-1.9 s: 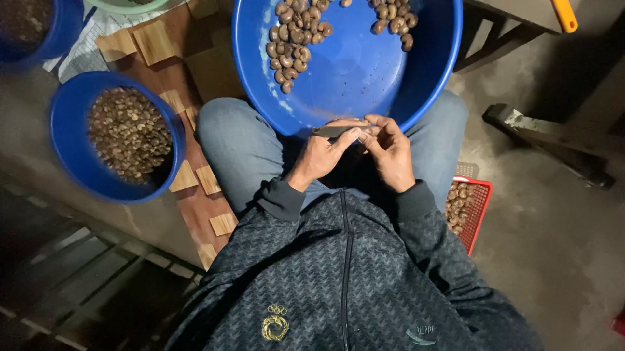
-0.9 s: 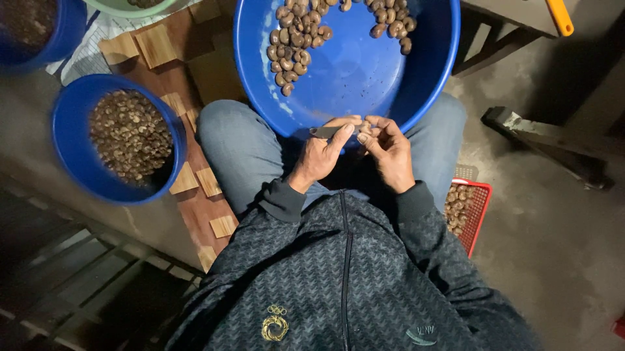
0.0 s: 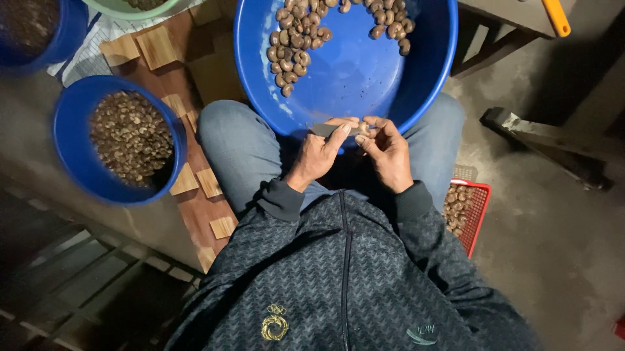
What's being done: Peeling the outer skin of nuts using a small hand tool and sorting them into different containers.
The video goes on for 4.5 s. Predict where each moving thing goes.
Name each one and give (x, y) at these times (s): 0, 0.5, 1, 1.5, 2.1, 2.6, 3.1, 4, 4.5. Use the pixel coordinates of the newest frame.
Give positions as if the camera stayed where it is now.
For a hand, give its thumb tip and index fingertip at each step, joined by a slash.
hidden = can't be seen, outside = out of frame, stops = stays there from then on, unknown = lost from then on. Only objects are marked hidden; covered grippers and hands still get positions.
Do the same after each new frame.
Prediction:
small flat metal knife: (333, 130) (331, 132) (332, 134) (334, 136) (331, 134) (328, 135) (314, 126) (304, 115) (303, 107)
brown cashew nut: (363, 129) (362, 131) (364, 133) (365, 134) (363, 132) (364, 128) (453, 147) hidden hidden
left hand: (346, 128)/(355, 127) (351, 130)/(356, 128) (354, 133)/(359, 131) (354, 133)/(361, 131) (351, 132)/(358, 129) (352, 133)/(359, 130) (336, 116)/(344, 116) (324, 107)/(331, 100) (319, 101)/(326, 94)
right hand: (358, 140)/(366, 120) (357, 141)/(365, 122) (355, 143)/(363, 124) (356, 142)/(364, 124) (358, 142)/(366, 123) (363, 139)/(367, 120) (460, 141)/(467, 132) (475, 71)/(480, 60) (373, 31)/(373, 13)

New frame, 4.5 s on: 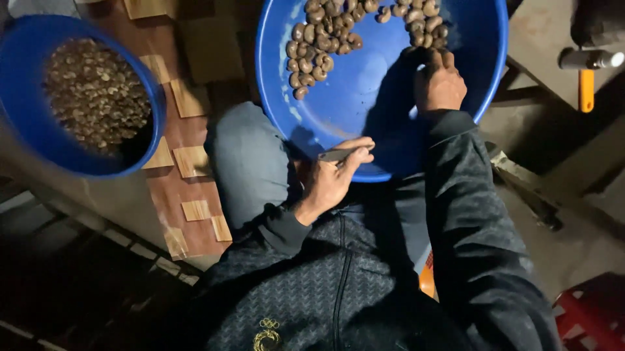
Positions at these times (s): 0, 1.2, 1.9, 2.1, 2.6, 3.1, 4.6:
small flat metal knife: (342, 153) (347, 182) (349, 186) (349, 187) (350, 190) stops
left hand: (362, 154)/(369, 144) (371, 182)/(382, 174) (378, 189)/(389, 184) (376, 188)/(386, 182) (376, 189)/(388, 183) (381, 193)/(390, 188) (379, 188)/(389, 180)
right hand: (423, 70)/(428, 51) (380, 187)/(387, 163) (377, 193)/(391, 168) (377, 191)/(391, 168) (382, 190)/(397, 171) (389, 189)/(398, 172) (389, 185)/(389, 180)

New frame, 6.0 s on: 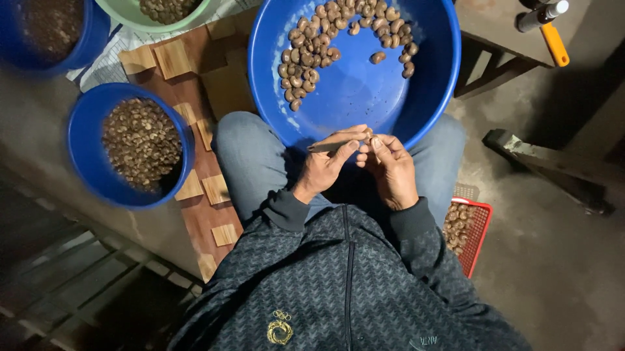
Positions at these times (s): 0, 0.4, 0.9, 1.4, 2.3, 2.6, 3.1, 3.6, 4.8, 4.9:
right hand: (377, 141)/(373, 139) (368, 145)/(373, 140) (378, 141)/(373, 140) (379, 139)/(374, 135) (378, 143)/(374, 127) (378, 141)/(371, 128) (376, 142)/(372, 127) (385, 138)/(370, 145) (378, 145)/(377, 137) (372, 147)/(375, 138)

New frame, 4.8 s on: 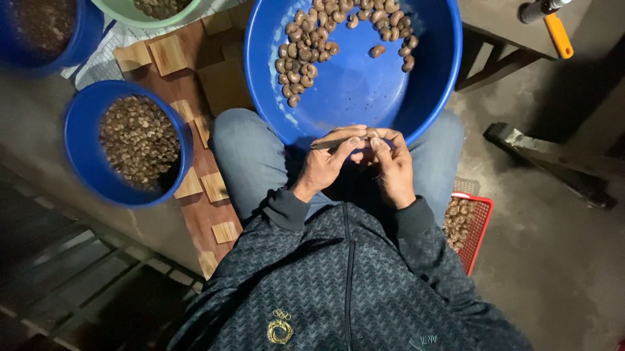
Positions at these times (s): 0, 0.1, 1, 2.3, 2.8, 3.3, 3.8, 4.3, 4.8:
small flat metal knife: (333, 143) (332, 143) (332, 144) (331, 146) (327, 136) (322, 134) (306, 125) (268, 112) (272, 112)
brown cashew nut: (371, 136) (369, 135) (369, 137) (371, 137) (502, 178) hidden hidden hidden hidden
left hand: (355, 139)/(362, 133) (355, 138)/(363, 131) (354, 139)/(363, 130) (353, 141)/(363, 135) (348, 132)/(356, 128) (343, 127)/(351, 122) (323, 115)/(331, 107) (281, 93)/(289, 80) (284, 95)/(294, 83)
right hand: (378, 140)/(377, 132) (371, 143)/(375, 134) (370, 145)/(373, 132) (372, 144)/(375, 134) (517, 170)/(518, 164) (484, 192)/(494, 194) (365, 65)/(364, 57) (292, 73)/(283, 50) (328, 83)/(316, 69)

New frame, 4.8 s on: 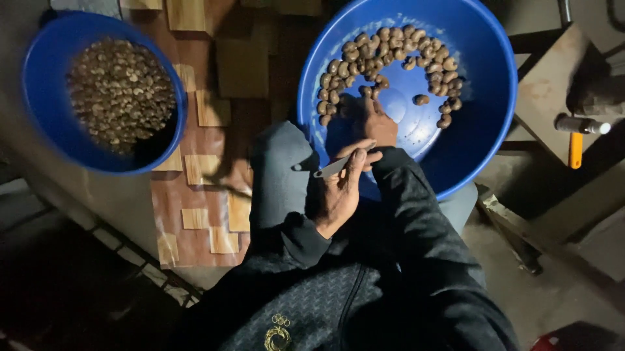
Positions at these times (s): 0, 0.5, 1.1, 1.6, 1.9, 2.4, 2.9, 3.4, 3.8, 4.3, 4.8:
small flat metal knife: (339, 165) (364, 200) (384, 222) (381, 220) stops
brown cashew nut: hidden (403, 200) (404, 209) (406, 211) (407, 208) (408, 210) (407, 214) (408, 218) (414, 219) (408, 215) (406, 214)
left hand: (361, 155)/(373, 143) (390, 202)/(401, 196) (405, 228)/(416, 222) (404, 221)/(416, 216) stops
right hand: (372, 117)/(366, 98) (399, 208)/(408, 191) (406, 216)/(407, 201) (410, 220)/(411, 200) (411, 219)/(411, 199) (412, 220)/(411, 201) (399, 221)/(413, 206) (401, 225)/(413, 211) (410, 226)/(412, 220) (407, 223)/(413, 205) (401, 221)/(410, 209)

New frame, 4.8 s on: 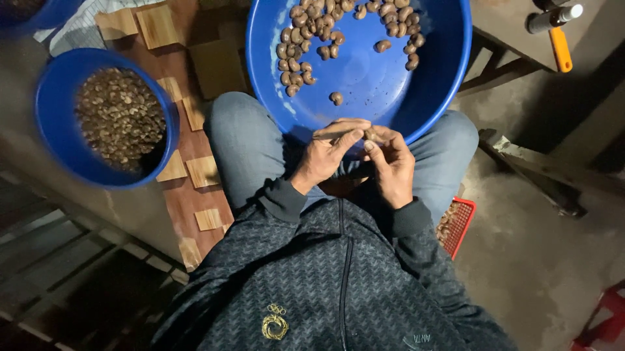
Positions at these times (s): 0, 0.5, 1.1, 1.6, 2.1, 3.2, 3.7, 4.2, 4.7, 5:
left hand: (358, 134)/(368, 126) (363, 137)/(373, 129) (365, 140)/(373, 133) (362, 136)/(372, 131) (358, 132)/(368, 128) (363, 138)/(372, 131) (356, 134)/(368, 128) (367, 145)/(375, 138) (368, 146)/(375, 139) (362, 142)/(370, 134)
right hand: (368, 143)/(373, 129) (366, 146)/(377, 132) (366, 144)/(378, 132) (367, 145)/(379, 130) (367, 144)/(375, 131) (367, 147)/(377, 139) (377, 146)/(379, 136) (371, 147)/(376, 137) stops

